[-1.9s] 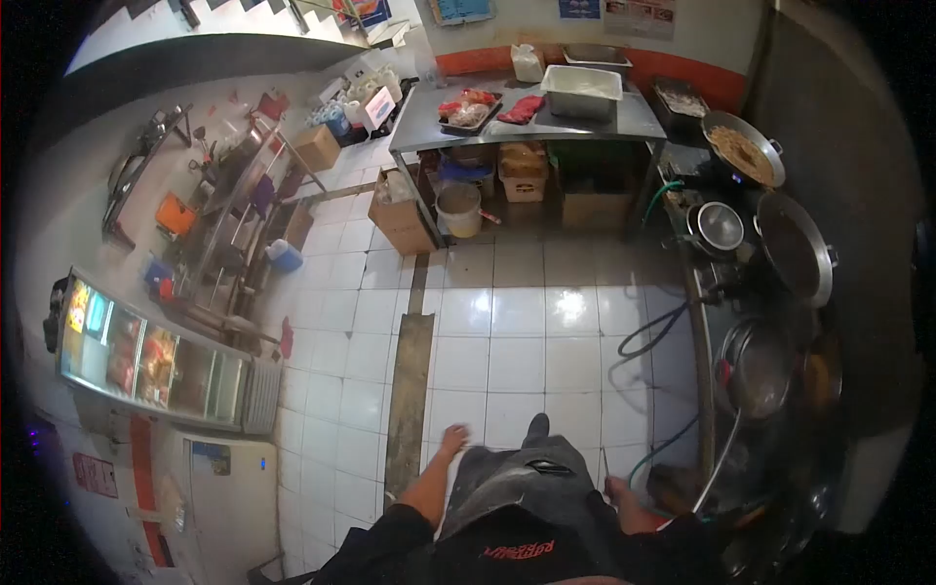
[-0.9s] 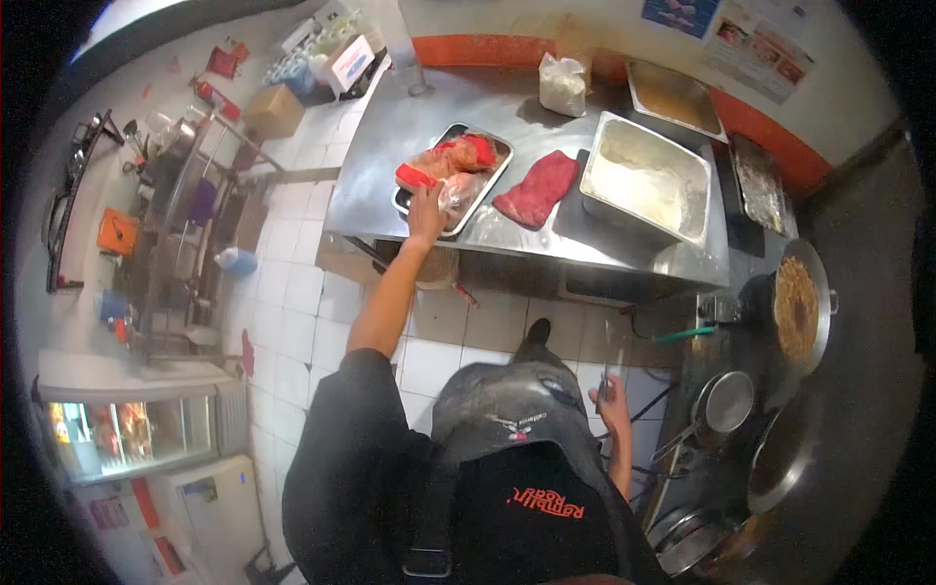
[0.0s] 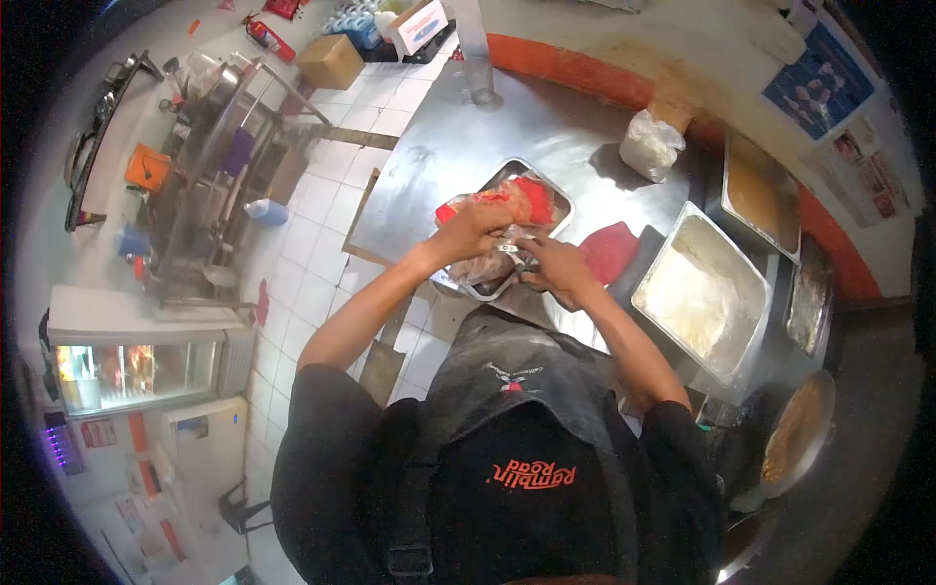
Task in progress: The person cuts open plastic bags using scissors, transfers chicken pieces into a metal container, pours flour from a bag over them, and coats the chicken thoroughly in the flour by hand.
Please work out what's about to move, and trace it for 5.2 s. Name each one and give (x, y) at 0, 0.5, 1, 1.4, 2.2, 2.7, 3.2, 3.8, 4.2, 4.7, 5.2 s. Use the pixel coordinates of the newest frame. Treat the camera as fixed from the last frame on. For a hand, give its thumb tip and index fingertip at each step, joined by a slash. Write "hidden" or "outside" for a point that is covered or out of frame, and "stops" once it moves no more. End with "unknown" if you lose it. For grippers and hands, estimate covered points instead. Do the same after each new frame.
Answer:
black-handled scissors: (515, 254) (523, 254) (590, 267) (595, 272) (596, 257) (603, 263) (579, 193) (575, 188) (570, 207) (584, 190) (575, 175)
red printed bag of chicken: (500, 202) (500, 202) (500, 202) (500, 202) (503, 213) (496, 216) (516, 159) (531, 188) (533, 206) (531, 194) (542, 183)
knotted clear plastic scrap: hidden (455, 177) (412, 215) (392, 201) hidden hidden hidden hidden hidden hidden hidden
left hand: (494, 234)/(493, 226) (434, 163)/(440, 167) (399, 216)/(394, 203) (384, 211)/(376, 204) (517, 168)/(528, 161) (520, 171)/(525, 170) (488, 125)/(500, 121) (536, 162)/(535, 143) (540, 178)/(527, 169) (532, 185)/(545, 177) (547, 152)/(556, 150)
right hand: (525, 277)/(524, 241) (531, 285)/(534, 262) (577, 290)/(591, 282) (584, 297)/(599, 286) (585, 280)/(597, 271) (587, 283)/(610, 275) (587, 237)/(595, 196) (598, 221)/(591, 183) (594, 231)/(577, 197) (611, 215)/(591, 178) (585, 184)/(570, 157)

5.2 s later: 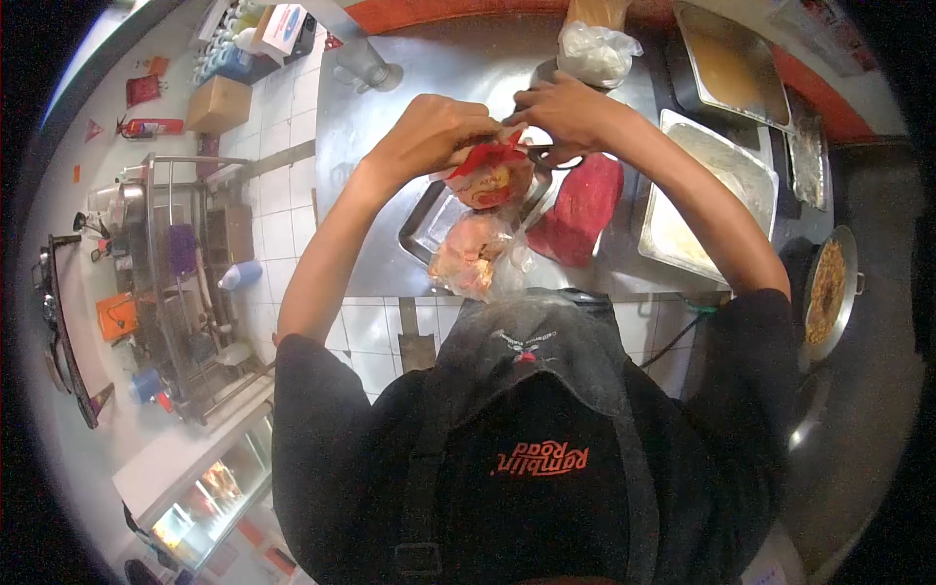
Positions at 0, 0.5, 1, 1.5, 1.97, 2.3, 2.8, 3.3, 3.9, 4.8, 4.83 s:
black-handled scissors: (526, 143) (551, 136) (550, 170) (575, 224) (527, 185) (550, 174) (649, 189) (691, 125) (652, 52) (632, 116) (639, 110)
red printed bag of chicken: (490, 170) (484, 160) (475, 140) (484, 146) stops
left hand: (479, 141)/(491, 132) (403, 165)/(409, 163) (433, 165)/(432, 153) (473, 283)/(453, 263) (420, 265)/(419, 264) (394, 264)/(394, 262) (405, 196)/(392, 177) (615, 31)/(612, 24) (619, 6)/(621, 1) outside outside
right hand: (544, 150)/(511, 123) (584, 160)/(560, 123) (570, 207)/(563, 180) (553, 251)/(567, 226) (511, 231)/(515, 201) (520, 224)/(527, 199) (627, 213)/(641, 198) (695, 155)/(719, 127) (668, 66)/(668, 41) (671, 126)/(668, 99) (671, 119)/(670, 92)

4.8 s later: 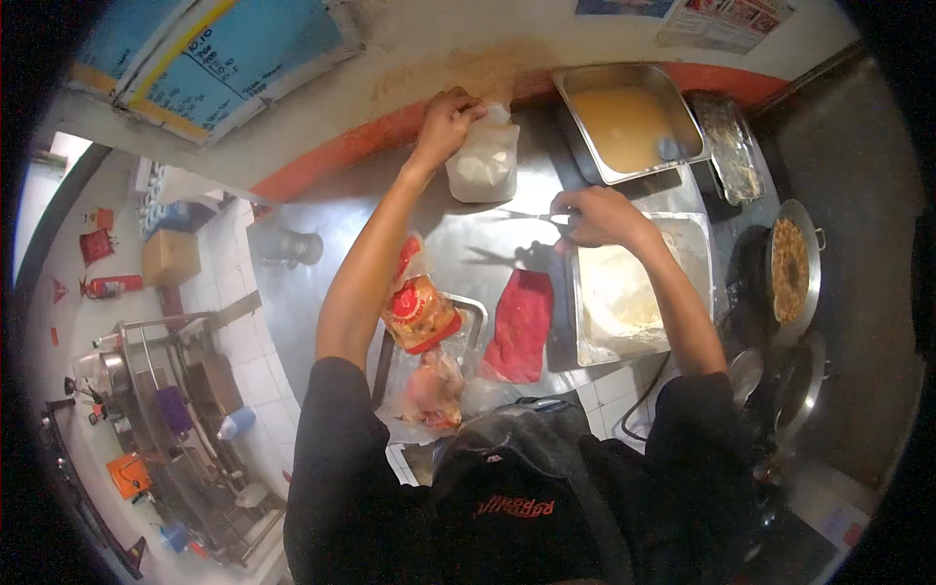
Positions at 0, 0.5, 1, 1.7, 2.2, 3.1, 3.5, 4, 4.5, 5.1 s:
black-handled scissors: (547, 218) (506, 148) (565, 130) (507, 257) (494, 251) stops
left hand: (484, 112)/(482, 108) (493, 119)/(491, 110) (397, 87)/(393, 84) (294, 419)/(284, 413) (406, 468)/(409, 463) (707, 368)/(699, 351) (690, 329)/(685, 318) (739, 336)/(741, 326) (703, 352)/(709, 351) (657, 297)/(645, 297)
right hand: (574, 243)/(568, 208) (504, 181)/(519, 143) (551, 155)/(568, 130) (507, 266)/(501, 242) (695, 312)/(700, 300) (714, 295)/(720, 284) (701, 339)/(701, 333) (682, 325)/(683, 291) (708, 276)/(690, 256) (705, 285)/(702, 270)

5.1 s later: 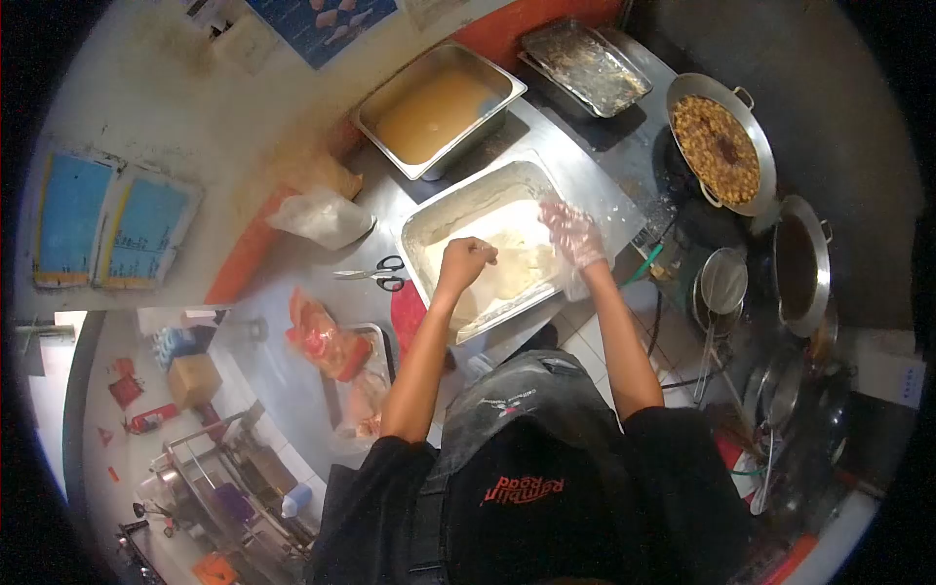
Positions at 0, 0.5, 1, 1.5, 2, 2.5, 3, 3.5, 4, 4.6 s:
long-handled mesh strainer: (722, 281) (722, 281) (722, 281) (722, 281) (722, 281) (720, 273) (831, 282) (801, 268) (799, 263) (795, 276)
left hand: (495, 252)/(490, 257) (474, 273)/(485, 265) (448, 240)/(462, 226) (466, 240)/(481, 236) (447, 261)/(475, 237) (499, 227)/(486, 222) (562, 250)/(543, 232) (593, 293)/(562, 271) (580, 277)/(553, 261) (553, 303)/(537, 281)
right hand: (549, 215)/(543, 202) (496, 262)/(494, 257) (488, 294)/(485, 289) (468, 305)/(465, 291) (740, 357)/(746, 366) (693, 375)/(690, 373) (821, 347)/(821, 345) (804, 340)/(805, 340) (812, 344)/(810, 345) (764, 380)/(764, 375)

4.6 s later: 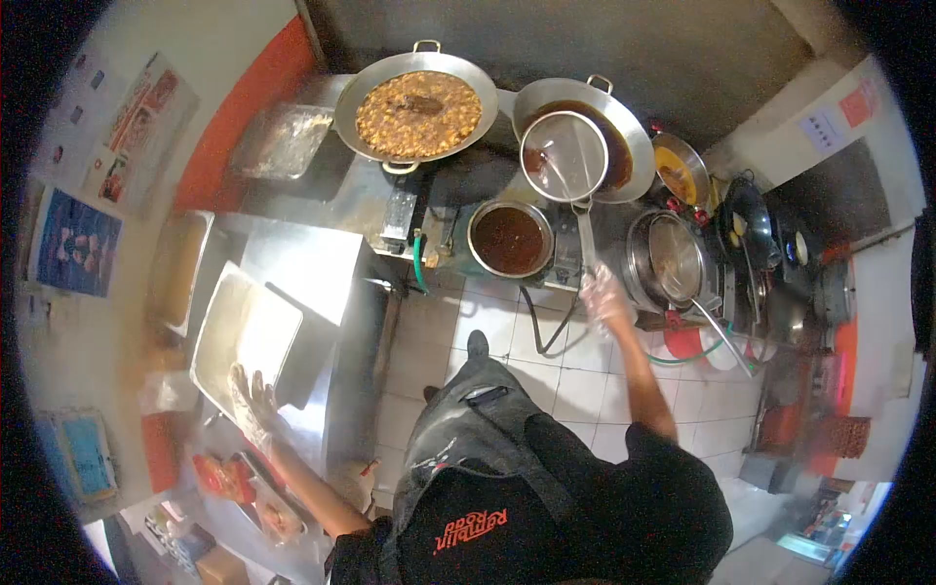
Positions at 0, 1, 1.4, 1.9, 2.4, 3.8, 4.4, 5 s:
long-handled mesh strainer: (565, 155) (634, 121) (617, 139) (573, 146) (562, 149) hidden hidden (302, 399)
left hand: (230, 382)/(234, 369) (293, 378)/(285, 364) (326, 383)/(318, 374) (336, 389)/(328, 380) (321, 426)/(319, 415) (297, 579)/(296, 569) (219, 547)/(215, 540) (211, 512)/(205, 509)
right hand: (588, 282)/(586, 277) (660, 201)/(663, 203) (644, 199)/(647, 201) (630, 216)/(623, 210) (622, 260)/(619, 245) (219, 497)/(210, 490) (180, 475)/(180, 472) (167, 494)/(162, 488)

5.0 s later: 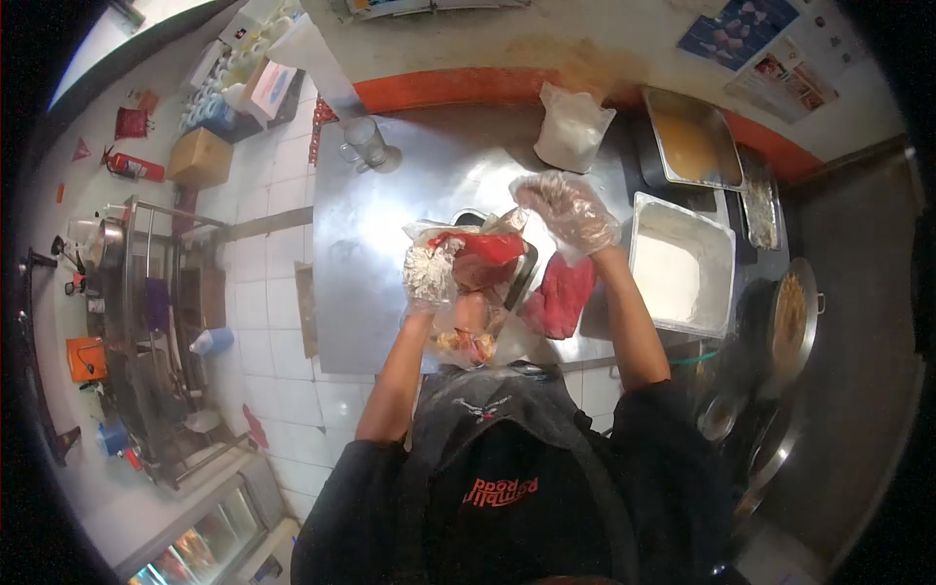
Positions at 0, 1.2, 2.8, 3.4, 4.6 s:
red printed bag of chicken: (475, 256) (481, 292) (491, 289) (478, 296) hidden
left hand: (463, 258)/(454, 241) (471, 274)/(478, 253) (475, 291)/(471, 267) (483, 274)/(478, 244) unknown
right hand: (521, 205)/(518, 189) (520, 283)/(514, 266) (582, 279)/(574, 265) (490, 293)/(476, 272) (503, 296)/(504, 282)

